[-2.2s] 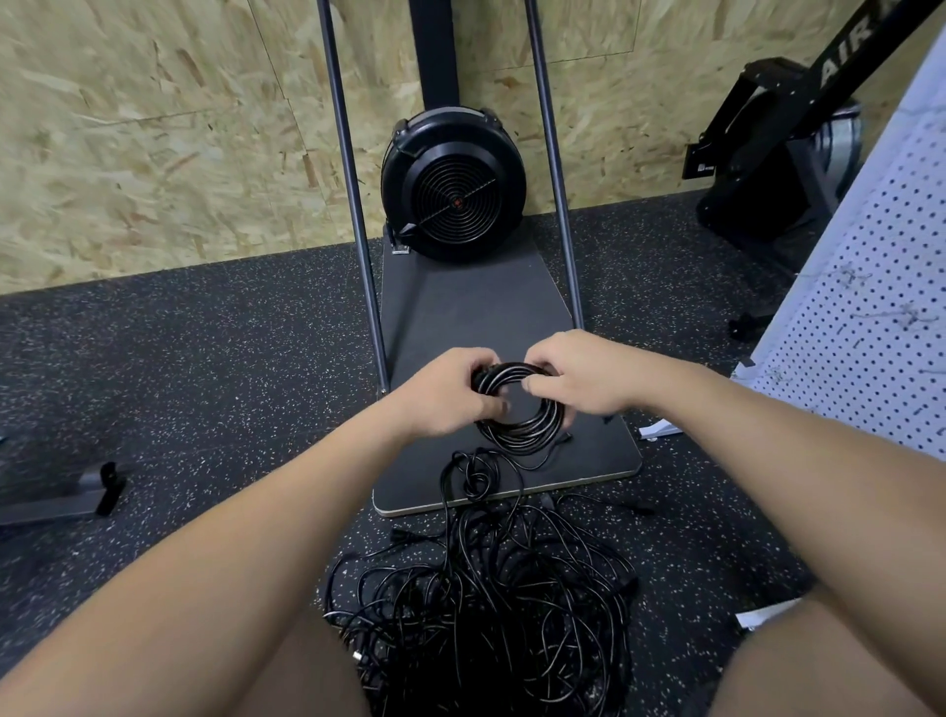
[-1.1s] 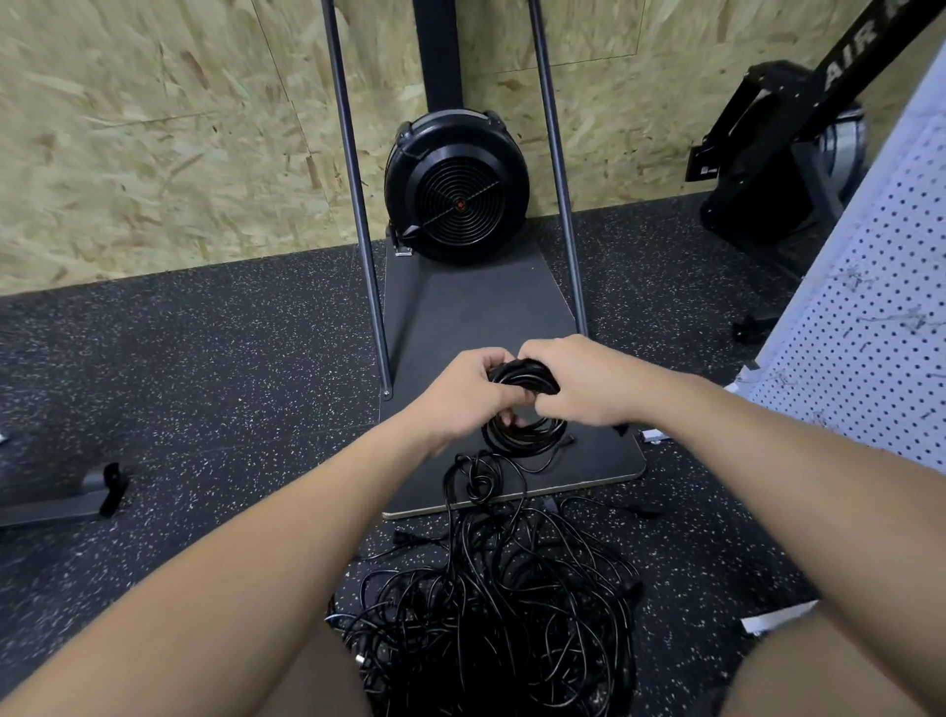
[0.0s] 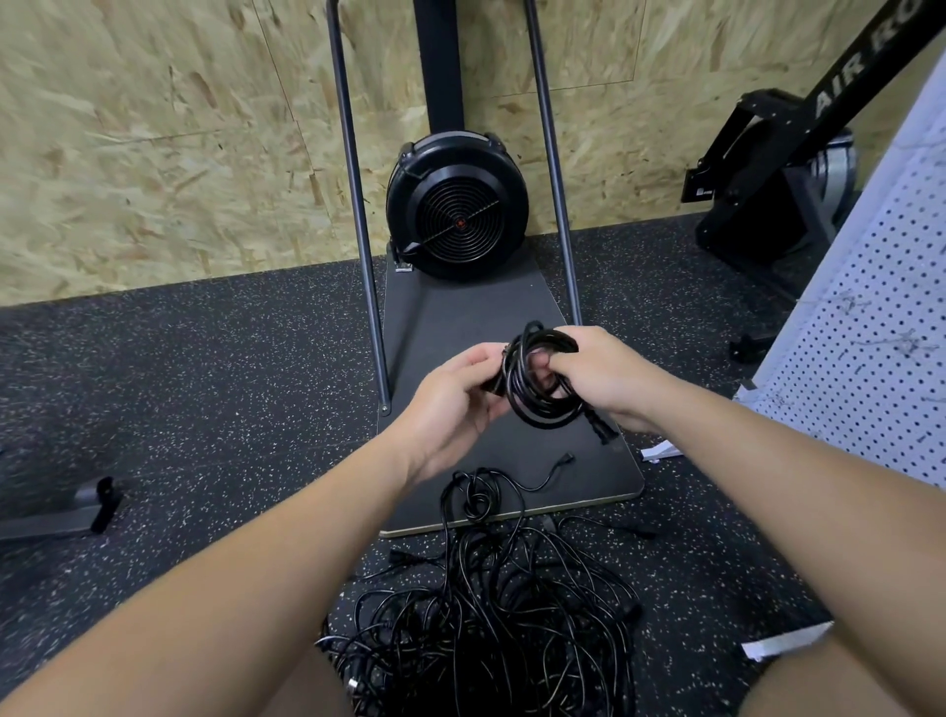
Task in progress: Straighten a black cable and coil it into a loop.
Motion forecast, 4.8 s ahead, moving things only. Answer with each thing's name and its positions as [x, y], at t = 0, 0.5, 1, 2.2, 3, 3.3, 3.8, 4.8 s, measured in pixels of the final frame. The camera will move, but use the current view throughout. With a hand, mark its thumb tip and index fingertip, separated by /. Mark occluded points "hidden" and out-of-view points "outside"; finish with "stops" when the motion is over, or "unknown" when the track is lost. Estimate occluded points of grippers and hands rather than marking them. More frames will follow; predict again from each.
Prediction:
black power cable: [541, 378] [521, 386] [520, 402] [537, 399] [515, 424] [509, 420] [518, 417] [506, 413]
left hand: [502, 367]/[525, 361] [525, 380]/[520, 392] [522, 386]/[514, 394] [533, 400]/[531, 404] [518, 341]/[516, 396] [503, 344]/[486, 393] [516, 339]/[492, 392] [500, 343]/[500, 349]
right hand: [551, 364]/[535, 372] [521, 375]/[519, 368] [536, 400]/[523, 383] [538, 378]/[568, 393] [566, 344]/[571, 360] [567, 416]/[584, 422] [542, 362]/[537, 367] [555, 380]/[532, 362]

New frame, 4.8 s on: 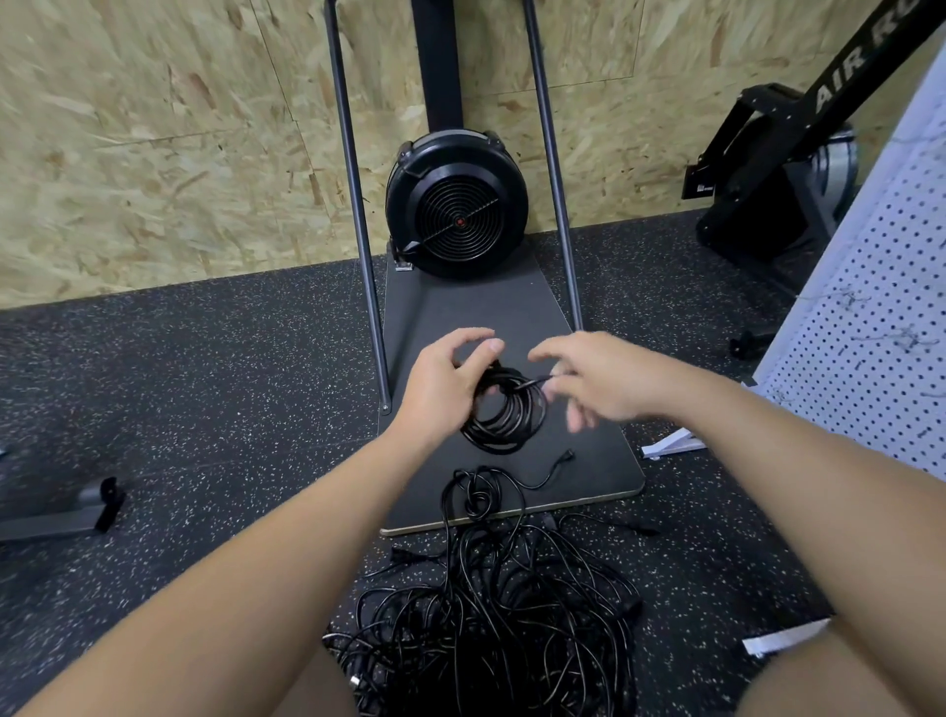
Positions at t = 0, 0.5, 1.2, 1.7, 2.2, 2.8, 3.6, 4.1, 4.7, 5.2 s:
black power cable: [504, 411] [515, 409] [547, 425] [540, 429] [536, 407] [509, 407] [512, 392] [540, 428] [562, 376] [654, 390]
left hand: [497, 342]/[498, 347] [517, 391]/[507, 394] [556, 404]/[513, 408] [529, 392]/[512, 415] [523, 378]/[526, 364] [511, 384]/[493, 398] [517, 379]/[514, 367] [541, 399]/[516, 400] [553, 356]/[536, 373] [644, 355]/[641, 395]
right hand: [553, 377]/[530, 360] [577, 330]/[563, 336] [558, 321]/[544, 329] [546, 377]/[547, 385] [531, 382]/[523, 399] [545, 395]/[515, 364] [553, 380]/[526, 389] [520, 389]/[537, 404] [578, 323]/[567, 360] [680, 324]/[675, 385]

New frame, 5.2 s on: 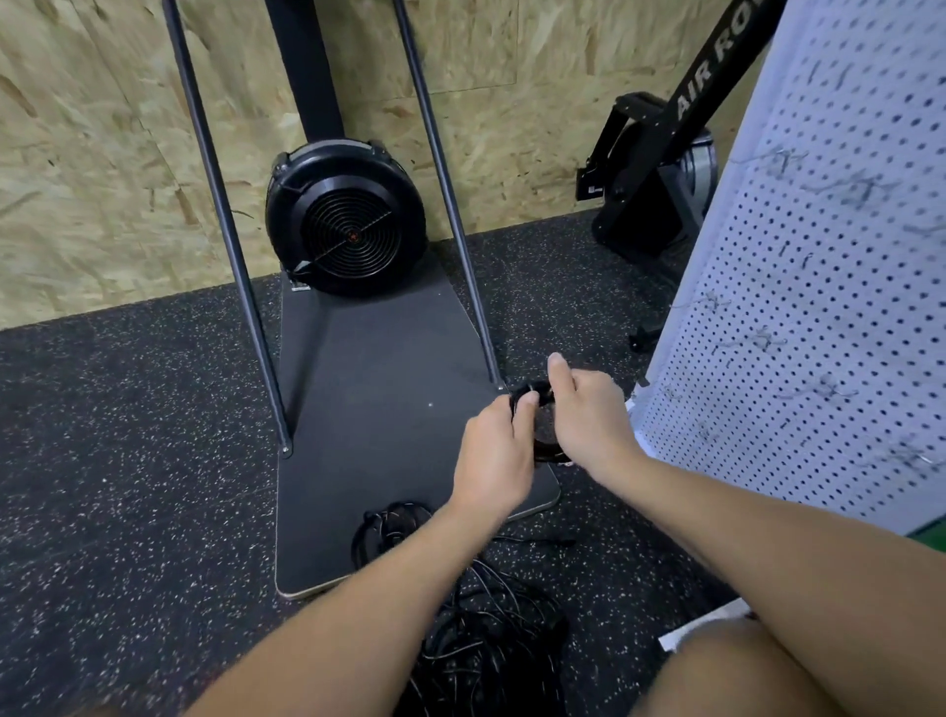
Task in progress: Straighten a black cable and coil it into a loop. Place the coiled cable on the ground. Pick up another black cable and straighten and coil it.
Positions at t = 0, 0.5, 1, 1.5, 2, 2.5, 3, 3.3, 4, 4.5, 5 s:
black power cable: [542, 421] [592, 468] [590, 473] [589, 481] stops
black power cable: [393, 529] [393, 529] [393, 529] [393, 529] [393, 529] [392, 528] [382, 452] [370, 414] [371, 415] [397, 407] [391, 403]
left hand: [527, 390]/[530, 429] [582, 461]/[580, 458] [577, 479]/[578, 473] [554, 484]/[552, 467] [406, 508]/[406, 496] [377, 559]/[382, 537] [335, 472]/[355, 444] [347, 448]/[346, 386] [310, 378]/[324, 421] [339, 406]/[331, 416] [320, 392]/[312, 417]
right hand: [560, 351]/[562, 414] [622, 441]/[602, 468] [611, 466]/[604, 460] [610, 456]/[607, 453] [429, 505]/[443, 511] [391, 541]/[406, 528] [401, 449]/[393, 443] [386, 400]/[376, 399] [395, 369]/[392, 389] [438, 335]/[430, 354] [447, 336]/[435, 358]

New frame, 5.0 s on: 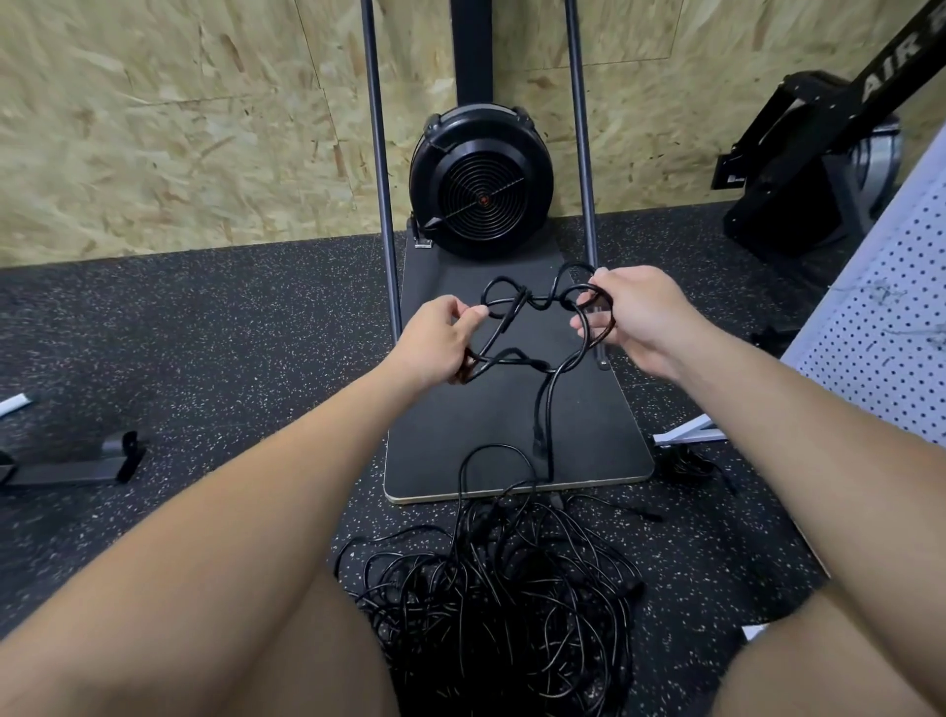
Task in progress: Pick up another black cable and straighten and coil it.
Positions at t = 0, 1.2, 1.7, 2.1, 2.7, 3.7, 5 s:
black power cable: [535, 328] [561, 332] [562, 339] [544, 377] [573, 348] [583, 351] [597, 366]
left hand: [480, 305]/[467, 328] [543, 350]/[508, 300] [513, 340]/[512, 302] [524, 326]/[529, 320] [484, 325]/[488, 336] [544, 364]/[522, 360] [560, 462]/[585, 383]
right hand: [601, 272]/[586, 292] [600, 283]/[594, 287] [606, 297]/[591, 302] [537, 343]/[534, 288] [593, 292]/[591, 306] [603, 272]/[596, 292] [622, 266]/[615, 270]

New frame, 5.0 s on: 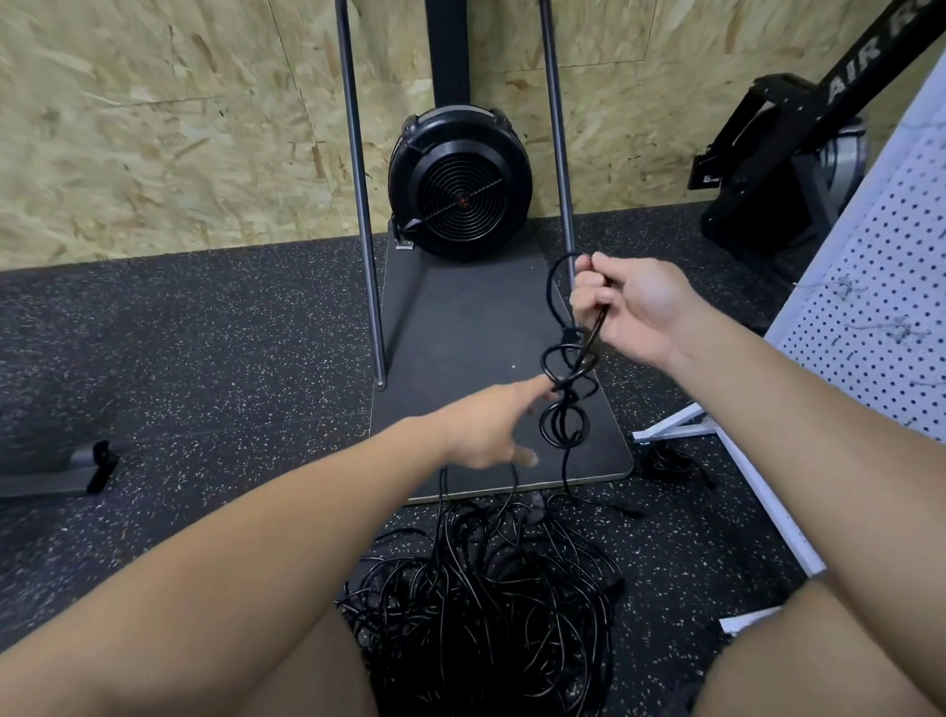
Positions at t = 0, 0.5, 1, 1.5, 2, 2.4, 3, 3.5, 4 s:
black power cable: [569, 365] [547, 394] [525, 362] [505, 338] [493, 332] [475, 346] [506, 369] [491, 344] [492, 346]
left hand: [534, 461]/[558, 382] [544, 447]/[556, 410] [498, 403]/[533, 339] [507, 374]/[501, 322] [519, 344]/[482, 349] [451, 340]/[444, 368] [497, 360]/[481, 387] [477, 329]/[481, 358] [476, 335]/[500, 374]
right hand: [590, 265]/[583, 269] [586, 262]/[587, 259] [554, 306]/[548, 325] [515, 407]/[542, 400] [529, 339]/[529, 359] [574, 328]/[559, 343] [528, 362]/[545, 388] [570, 303]/[560, 331] [592, 297]/[567, 293]

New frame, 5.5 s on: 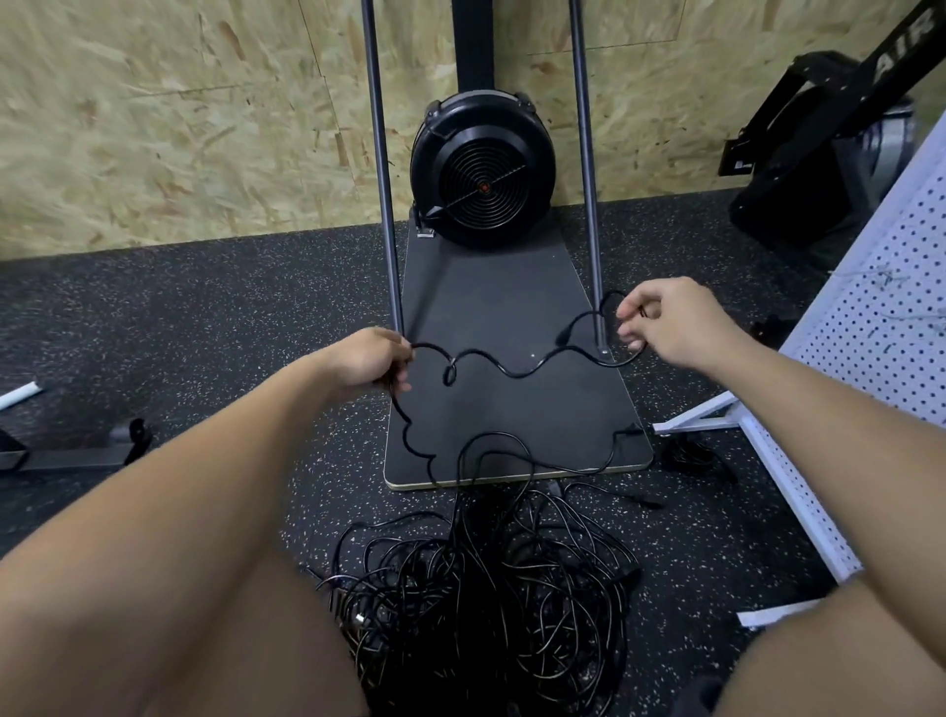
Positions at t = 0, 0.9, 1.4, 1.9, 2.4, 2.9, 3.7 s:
black power cable: [500, 368] [516, 364] [521, 357] [497, 403] [540, 372] [525, 338] [527, 378]
left hand: [405, 354]/[412, 364] [442, 369]/[427, 386] [427, 347]/[397, 367] [476, 325]/[485, 327] [536, 332]/[557, 353] [500, 277]/[506, 302] [541, 320]/[529, 363]
right hand: [633, 331]/[625, 328] [610, 376]/[626, 395] [619, 378]/[629, 380] [556, 421]/[561, 437] [547, 320]/[557, 346] [528, 397]/[538, 390] [528, 352]/[547, 320]

